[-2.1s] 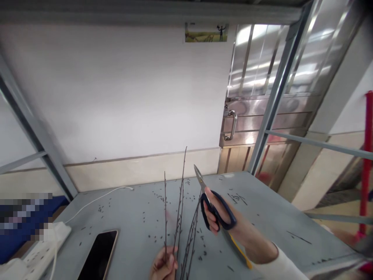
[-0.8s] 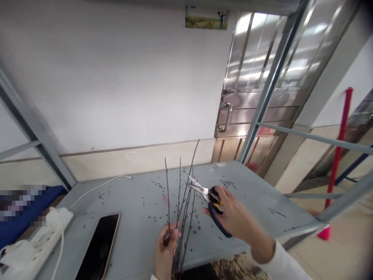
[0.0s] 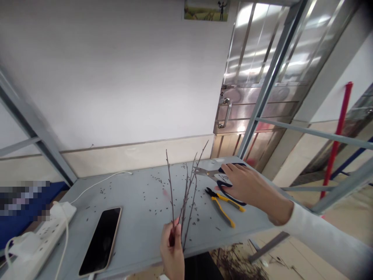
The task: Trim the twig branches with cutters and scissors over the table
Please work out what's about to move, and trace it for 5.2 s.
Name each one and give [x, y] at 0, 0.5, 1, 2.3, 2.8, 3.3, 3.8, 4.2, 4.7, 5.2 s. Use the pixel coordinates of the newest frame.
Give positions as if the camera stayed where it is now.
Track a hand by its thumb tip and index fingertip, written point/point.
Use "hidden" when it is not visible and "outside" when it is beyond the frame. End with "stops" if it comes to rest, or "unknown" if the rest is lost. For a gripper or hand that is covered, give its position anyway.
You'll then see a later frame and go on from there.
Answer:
bare twig branch: [182, 213] [181, 214] [182, 212] [182, 215] [183, 218] [182, 216] [176, 211] [176, 212] [176, 214] [167, 211]
navy-handled scissors: [218, 176] [218, 178] [221, 179] [221, 209] [219, 208] [203, 211] [196, 225] [194, 224] [201, 218] [201, 221]
left hand: [180, 225]/[179, 220] [177, 226]/[177, 221] [180, 226]/[179, 222] [178, 230]/[178, 227] [178, 234]/[179, 229] [177, 228]/[178, 224] [177, 222]/[176, 219] [177, 223]/[176, 219] [171, 219]/[170, 214] [166, 208]/[167, 204]
right hand: [221, 181]/[222, 174] [224, 182]/[224, 176] [224, 181]/[230, 178] [226, 218]/[225, 212] [215, 206]/[217, 229] [201, 214]/[207, 232] [193, 226]/[196, 252] [188, 225]/[193, 252] [194, 216]/[194, 238] [187, 222]/[194, 228]

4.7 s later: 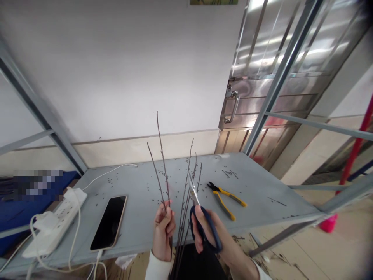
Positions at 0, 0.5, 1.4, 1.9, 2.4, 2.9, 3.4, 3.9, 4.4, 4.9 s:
bare twig branch: [177, 204] [169, 201] [172, 210] [176, 210] [178, 209] [180, 208] [180, 208] [180, 207] [179, 198] [179, 195]
navy-handled scissors: [199, 208] [201, 212] [194, 209] [200, 211] [201, 210] [213, 210] [209, 210] [207, 200] [206, 189] [205, 188]
left hand: [172, 208]/[171, 204] [167, 198]/[168, 194] [172, 217]/[166, 200] [176, 215]/[171, 210] [181, 215]/[174, 214] [182, 215]/[174, 213] [182, 216]/[173, 213] [184, 216]/[174, 214] [183, 202]/[174, 199] [181, 201]/[172, 197]
right hand: [193, 206]/[193, 225] [188, 212]/[194, 218] [179, 212]/[187, 215] [184, 212]/[191, 215] [192, 209]/[195, 219] [206, 211]/[207, 216] [204, 215]/[206, 204] [209, 205]/[208, 196] [205, 194]/[208, 187] [205, 192]/[209, 188]

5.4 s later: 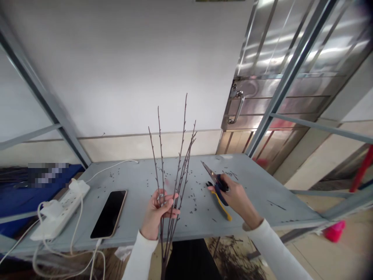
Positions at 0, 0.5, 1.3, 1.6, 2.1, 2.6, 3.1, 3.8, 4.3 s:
bare twig branch: [173, 192] [173, 194] [171, 192] [171, 192] [173, 194] [176, 194] [179, 197] [180, 199] [177, 211]
navy-handled scissors: [217, 182] [217, 180] [208, 164] [211, 165] [220, 178] [201, 194] [203, 191] [210, 190] [210, 191]
left hand: [175, 198]/[166, 196] [175, 200]/[166, 197] [176, 203]/[165, 204] [176, 202]/[165, 204] [174, 202]/[165, 197] [177, 201]/[170, 194] [179, 213]/[172, 195] [177, 217]/[177, 214] [175, 215]/[173, 213]
right hand: [211, 185]/[219, 186] [213, 187]/[219, 183] [212, 167]/[215, 163] [212, 167]/[219, 167] [210, 179]/[214, 185] [184, 197]/[191, 198] [186, 192]/[194, 195] [194, 189]/[202, 192] [197, 189]/[203, 193]

